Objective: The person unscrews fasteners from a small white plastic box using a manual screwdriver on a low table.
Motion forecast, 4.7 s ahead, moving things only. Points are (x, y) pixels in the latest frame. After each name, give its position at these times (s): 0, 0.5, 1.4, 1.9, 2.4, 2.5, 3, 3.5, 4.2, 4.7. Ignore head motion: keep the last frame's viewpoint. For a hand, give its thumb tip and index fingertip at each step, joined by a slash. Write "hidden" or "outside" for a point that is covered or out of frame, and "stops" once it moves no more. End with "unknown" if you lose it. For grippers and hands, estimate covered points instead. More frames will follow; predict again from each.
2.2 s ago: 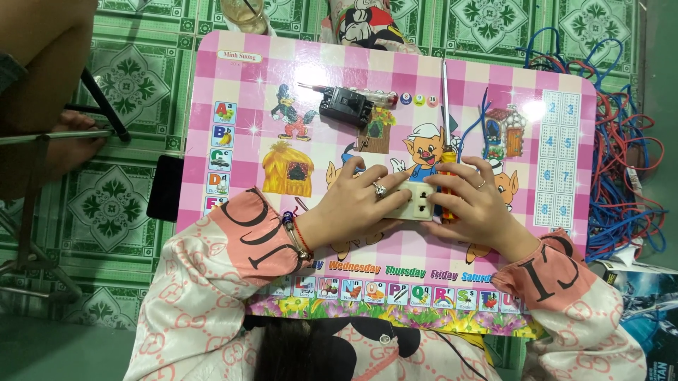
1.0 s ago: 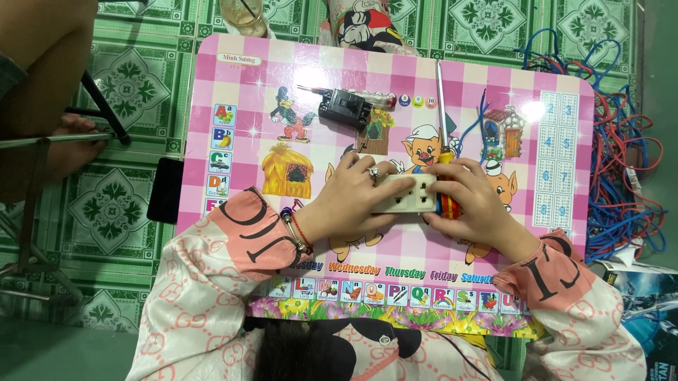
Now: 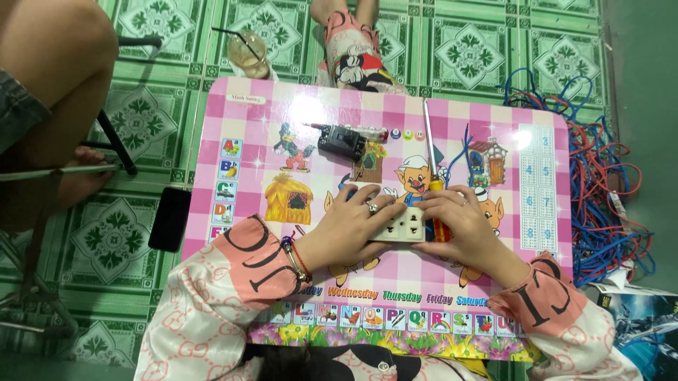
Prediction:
left hand: (388, 244)/(403, 205) (388, 246)/(404, 208) (361, 176)/(361, 171) (346, 174)/(355, 170) (341, 173)/(346, 170) (347, 178)/(350, 177) (389, 222)/(391, 219) (384, 225)/(389, 219) (384, 223)/(382, 223) (377, 246)/(381, 228)
right hand: (410, 243)/(422, 218) (415, 246)/(422, 215) (428, 252)/(434, 222) (479, 303)/(478, 303) unknown

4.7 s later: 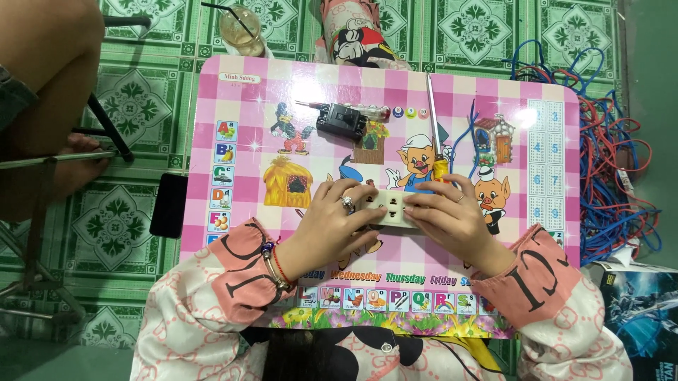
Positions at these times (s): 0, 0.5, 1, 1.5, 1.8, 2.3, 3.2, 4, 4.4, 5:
red and yellow screwdriver: (440, 167) (439, 170) (533, 138) (566, 243) (498, 201) (481, 202) (450, 204) (443, 197) (431, 212) (439, 208)
right hand: (406, 217)/(406, 212) (437, 224)/(444, 181) (541, 191)/(555, 150) (587, 249)/(607, 225) (571, 190)/(551, 171) (533, 194)/(521, 172) (464, 226)/(471, 183) (466, 207)/(467, 155) (440, 232)/(477, 210) (429, 217)/(459, 196)

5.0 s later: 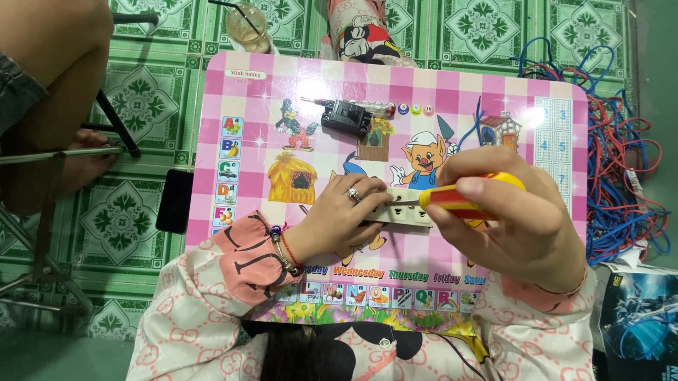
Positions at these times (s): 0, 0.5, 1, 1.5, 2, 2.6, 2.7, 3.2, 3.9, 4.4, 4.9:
red and yellow screwdriver: (449, 198) (445, 203) (454, 196) (446, 196) (440, 200) (456, 193) (454, 198) (468, 193) (479, 188) (478, 197) (478, 195)
right hand: (437, 210)/(468, 187) (419, 233)/(455, 189) (462, 222)/(508, 191) (462, 216)/(495, 177) (441, 215)/(481, 184) (464, 224)/(488, 167) (470, 219)/(489, 172) (481, 208)/(502, 144) (466, 205)/(517, 142) (460, 235)/(514, 150) (479, 213)/(507, 149)

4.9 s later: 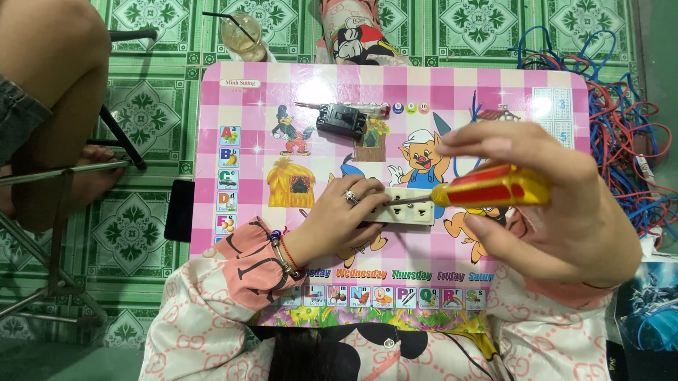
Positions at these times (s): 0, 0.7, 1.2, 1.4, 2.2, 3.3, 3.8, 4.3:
red and yellow screwdriver: (468, 192) (470, 191) (468, 194) (469, 202) (476, 217) (529, 209) (517, 207) (512, 207)
right hand: (472, 209)/(492, 145) (458, 228)/(504, 138) (448, 236)/(498, 152) (473, 229)/(480, 169) (462, 247)/(499, 179) (536, 223)/(582, 173) (517, 221)/(547, 187) (512, 224)/(538, 189)

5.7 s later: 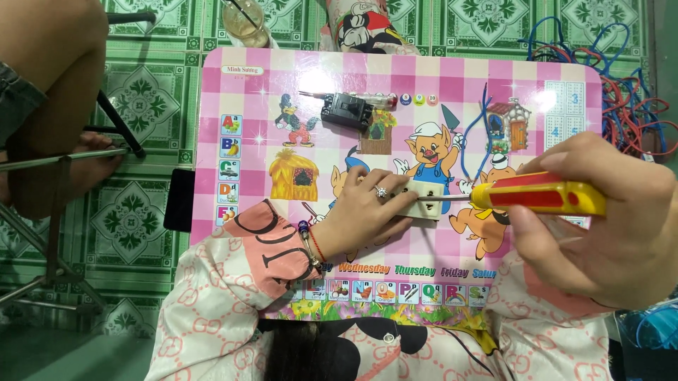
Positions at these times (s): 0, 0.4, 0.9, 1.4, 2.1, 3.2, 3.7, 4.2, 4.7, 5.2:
red and yellow screwdriver: (511, 194) (505, 198) (500, 186) (498, 187) (512, 195) (517, 206) (516, 210) (513, 205) (515, 217) (509, 220)
left hand: (414, 215)/(412, 194) (433, 227)/(426, 185) (436, 203)/(446, 193) (435, 202)/(450, 188) (435, 209)/(445, 186) (432, 208)/(445, 199) (435, 209)/(447, 196) (430, 203)/(445, 194) (433, 208)/(447, 193) (431, 206)/(441, 204)
right hand: (513, 211)/(539, 169) (479, 210)/(535, 171) (501, 229)/(548, 122) (507, 210)/(537, 156) (559, 232)/(595, 171) (551, 243)/(596, 186) (530, 238)/(584, 193) (536, 241)/(580, 189) (525, 247)/(572, 199) (529, 262)/(576, 199)

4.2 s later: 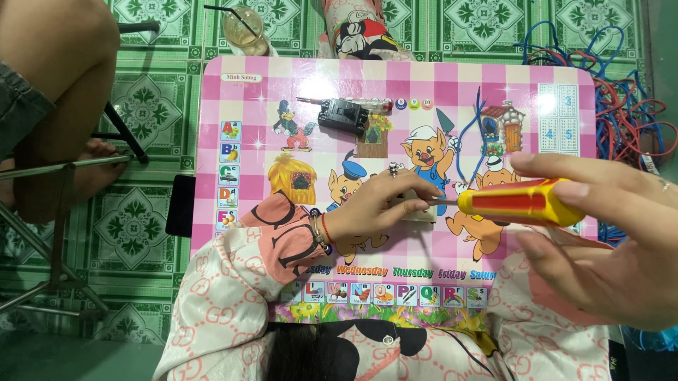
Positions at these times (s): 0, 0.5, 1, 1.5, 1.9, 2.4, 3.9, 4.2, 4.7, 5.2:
red and yellow screwdriver: (500, 203) (503, 215) (497, 218) (498, 209) (506, 217) (511, 224) (513, 214) stops
right hand: (523, 238)/(562, 186) (514, 244)/(556, 196) (518, 258)/(560, 196) (508, 232)/(549, 187) (505, 258)/(542, 190) (495, 268)/(527, 201) (506, 262)/(545, 182) (513, 238)/(530, 191) (497, 262)/(528, 189) (525, 243)/(547, 195)

